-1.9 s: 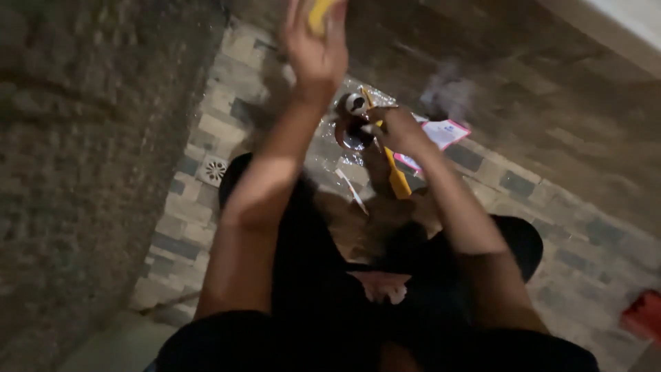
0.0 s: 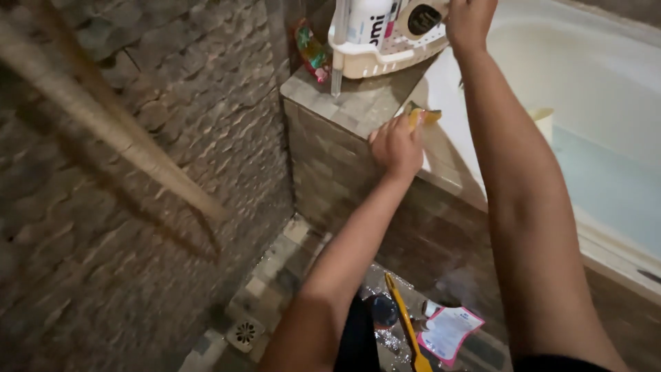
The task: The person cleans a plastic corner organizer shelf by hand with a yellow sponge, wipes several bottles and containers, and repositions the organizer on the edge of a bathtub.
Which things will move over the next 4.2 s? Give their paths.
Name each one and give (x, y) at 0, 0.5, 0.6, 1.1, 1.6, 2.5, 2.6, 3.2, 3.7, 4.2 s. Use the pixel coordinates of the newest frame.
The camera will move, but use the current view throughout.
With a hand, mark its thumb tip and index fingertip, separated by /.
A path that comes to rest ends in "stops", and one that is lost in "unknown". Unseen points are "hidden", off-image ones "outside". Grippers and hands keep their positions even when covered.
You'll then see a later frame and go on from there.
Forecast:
yellow sponge with green scourer: (423, 118) (425, 115) (425, 115) (424, 116) (431, 155) (409, 271) (410, 272) (389, 236) (438, 135) (435, 147)
clear bottle with round black label: (422, 20) (398, 40) (399, 41) (400, 48) hidden hidden hidden hidden hidden hidden
small white and blue spray bottle: (428, 327) (428, 327) (428, 327) (428, 327) (428, 327) (426, 326) (427, 326) (432, 305) (461, 71) (401, 27)
left hand: (421, 115)/(413, 119) (421, 115)/(412, 116) (420, 115)/(412, 117) (418, 115)/(411, 119) (420, 160)/(422, 149) (399, 272)/(399, 271) (399, 272)/(400, 275) (380, 249)/(381, 233) (430, 143)/(422, 130) (437, 147)/(429, 146)
right hand: outside/(451, 4) (416, 26)/(422, 23) (416, 27)/(423, 25) (482, 51)/(478, 51) (423, 256)/(414, 256) (440, 336)/(425, 316) (423, 338)/(420, 317) (438, 317)/(430, 295) (462, 69)/(484, 51) (396, 33)/(420, 2)

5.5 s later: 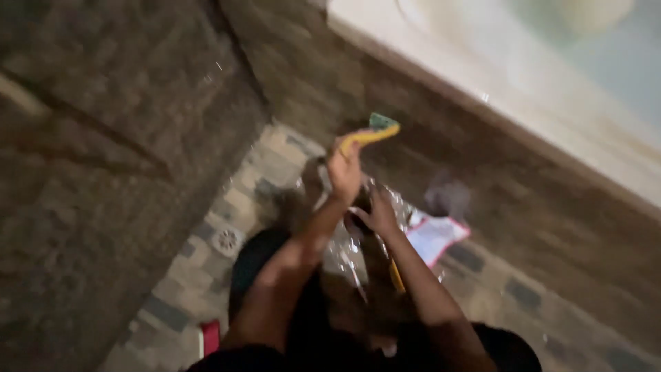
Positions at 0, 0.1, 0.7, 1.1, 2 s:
yellow sponge with green scourer: (370, 133) (363, 144) (366, 146) (354, 142) (334, 112)
orange jar with black lid: (360, 214) (358, 212) (358, 219) (363, 218) (368, 158)
left hand: (356, 142)/(361, 134) (348, 149)/(353, 144) (349, 149)/(356, 145) (339, 146)/(344, 141) (310, 124)/(337, 117)
right hand: (354, 211)/(370, 184) (350, 224)/(364, 188) (350, 231)/(366, 204) (358, 226)/(377, 204) (339, 201)/(402, 149)

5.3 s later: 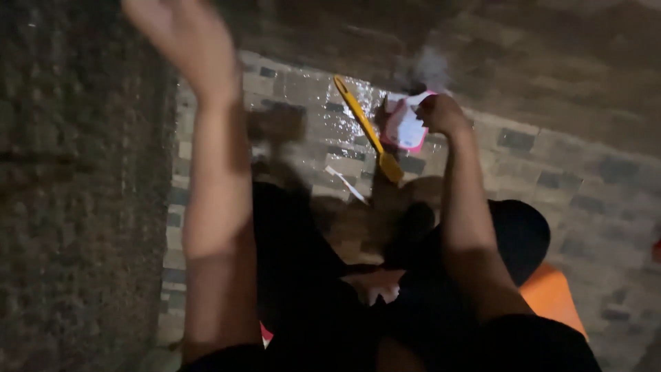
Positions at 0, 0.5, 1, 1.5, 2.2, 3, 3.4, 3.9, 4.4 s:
yellow sponge with green scourer: hidden (314, 65) (336, 86) (327, 148) (321, 146) (320, 144) (334, 155) (355, 358) hidden
pink and white refill pouch: (408, 123) (419, 111) (407, 121) (370, 95) (364, 84) (347, 90) (367, 79) (362, 192) hidden
small white bottle with printed label: (395, 101) (395, 101) (395, 101) (391, 106) (387, 111) (352, 144) (372, 164) (421, 215) hidden
right hand: (415, 113)/(413, 109) (406, 123)/(426, 117) (428, 114)/(432, 115) (389, 98)/(391, 97) (394, 123)/(400, 102) (356, 151)/(356, 135) (345, 168)/(349, 151) (395, 179)/(389, 172) outside

